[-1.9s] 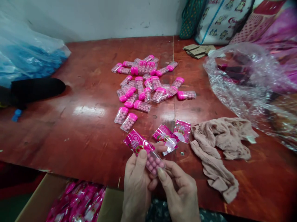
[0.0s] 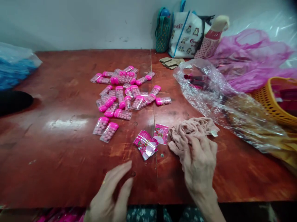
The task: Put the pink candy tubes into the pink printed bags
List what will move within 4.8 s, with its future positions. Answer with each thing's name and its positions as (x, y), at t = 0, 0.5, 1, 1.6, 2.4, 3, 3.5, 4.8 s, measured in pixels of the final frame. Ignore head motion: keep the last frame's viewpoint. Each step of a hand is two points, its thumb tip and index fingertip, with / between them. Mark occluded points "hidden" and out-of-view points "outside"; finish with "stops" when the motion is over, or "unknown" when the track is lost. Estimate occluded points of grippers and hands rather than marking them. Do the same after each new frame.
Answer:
pink printed bag: (161, 134) (160, 128) (155, 137) (168, 134) (135, 148) (119, 155) (109, 159) (107, 175)
beige cloth: (192, 134) (196, 140) stops
right hand: (181, 140)/(179, 139) (164, 132)/(162, 131) (158, 140)/(160, 134) (170, 134)/(166, 132) (141, 151)/(141, 166) (128, 153)/(122, 156) (117, 159)/(115, 161) (117, 162)/(119, 179)

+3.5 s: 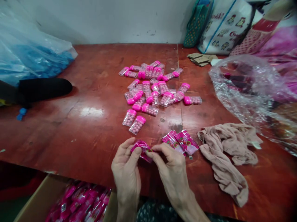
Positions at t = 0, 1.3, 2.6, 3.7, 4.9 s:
pink-capped candy tube: (137, 125) (137, 125) (139, 128) (150, 150) (153, 160)
pink printed bag: (142, 150) (143, 165) (109, 163) (136, 161) (129, 156)
left hand: (140, 147)/(134, 142) (132, 162)/(138, 162) (104, 157)/(104, 158) (127, 155)/(130, 156) (117, 154)/(121, 152)
right hand: (150, 152)/(148, 154) (152, 155)/(154, 172) (134, 133)/(141, 121) (146, 166)/(145, 170) (148, 164)/(148, 152)

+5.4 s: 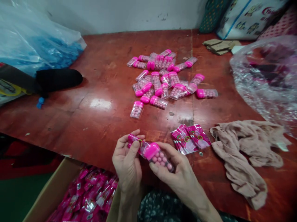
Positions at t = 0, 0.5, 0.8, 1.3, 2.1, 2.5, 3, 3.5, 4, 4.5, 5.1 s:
pink-capped candy tube: (159, 157) (169, 162) (178, 162) (176, 162) (179, 157) (168, 156) (169, 163) (163, 159) (163, 158) (161, 155) (160, 152)
pink printed bag: (139, 146) (149, 138) (159, 134) (160, 138) (165, 137) (155, 139) (161, 143) (154, 144) (153, 145) (156, 139) (157, 138)
left hand: (138, 139)/(134, 136) (154, 140)/(153, 128) (168, 147)/(171, 138) (171, 151)/(175, 143) (175, 150)/(179, 143) (163, 146)/(170, 141) (164, 150)/(175, 151) (152, 149)/(164, 146) (156, 153)/(167, 147) (160, 156)/(162, 150) (156, 155)/(159, 165)
right hand: (152, 165)/(150, 148) (165, 168)/(164, 146) (178, 172)/(178, 145) (175, 171)/(169, 146) (181, 162)/(170, 164) (170, 168)/(162, 160) (163, 180)/(168, 186) (169, 173)/(159, 189) (168, 180)/(161, 163) (168, 156)/(159, 175) (166, 158)/(161, 185)

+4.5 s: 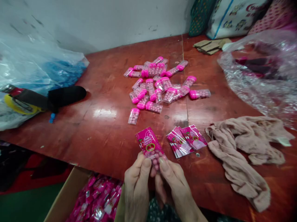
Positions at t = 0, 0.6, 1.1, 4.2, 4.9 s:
pink printed bag: (194, 138) (194, 138) (194, 138) (194, 138) (197, 130)
beige cloth: (245, 147) (245, 147) (245, 147) (240, 141) (243, 143)
left hand: (152, 159)/(156, 153) (149, 159)/(153, 168) (147, 156)/(153, 159) (147, 176)/(147, 166) (178, 150)/(185, 138)
right hand: (160, 159)/(153, 178) (158, 161)/(155, 188) (159, 165)/(147, 173) (245, 164)/(238, 163) (205, 144)/(198, 142)

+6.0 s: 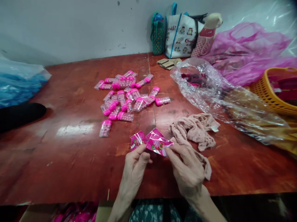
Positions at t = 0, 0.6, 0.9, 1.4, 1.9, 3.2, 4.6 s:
pink-capped candy tube: (105, 128) (105, 128) (105, 128) (105, 128) (105, 128) (114, 172) (121, 166)
pink printed bag: (158, 142) (145, 156) (144, 167) (141, 165) (130, 175) (96, 169) (107, 153)
left hand: (150, 150)/(155, 146) (150, 158)/(150, 154) (143, 159)/(146, 161) (132, 168)/(127, 160) (125, 168)/(127, 171) (89, 168)/(89, 161) (105, 154)/(124, 151)
right hand: (172, 155)/(162, 149) (154, 155)/(152, 163) (154, 160)/(148, 171) (146, 161)/(145, 169) (134, 169)/(137, 183) (113, 185)/(109, 169) (123, 173)/(119, 156)

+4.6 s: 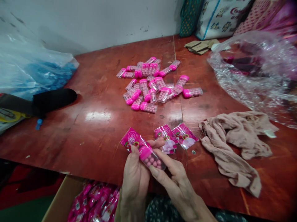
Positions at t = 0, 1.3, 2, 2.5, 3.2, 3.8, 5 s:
pink-capped candy tube: (152, 160) (155, 159) (165, 165) (165, 166) (158, 163) (165, 166) (168, 170)
pink printed bag: (133, 142) (140, 144) (167, 142) (181, 142) (165, 142) (180, 151) (165, 148)
left hand: (133, 144)/(153, 143) (156, 155)/(161, 149) (170, 169)/(173, 165) (172, 167)/(174, 171) (162, 159)/(161, 152) (174, 167)/(170, 167) (158, 155)/(159, 156)
right hand: (153, 167)/(148, 149) (156, 171)/(153, 156) unknown

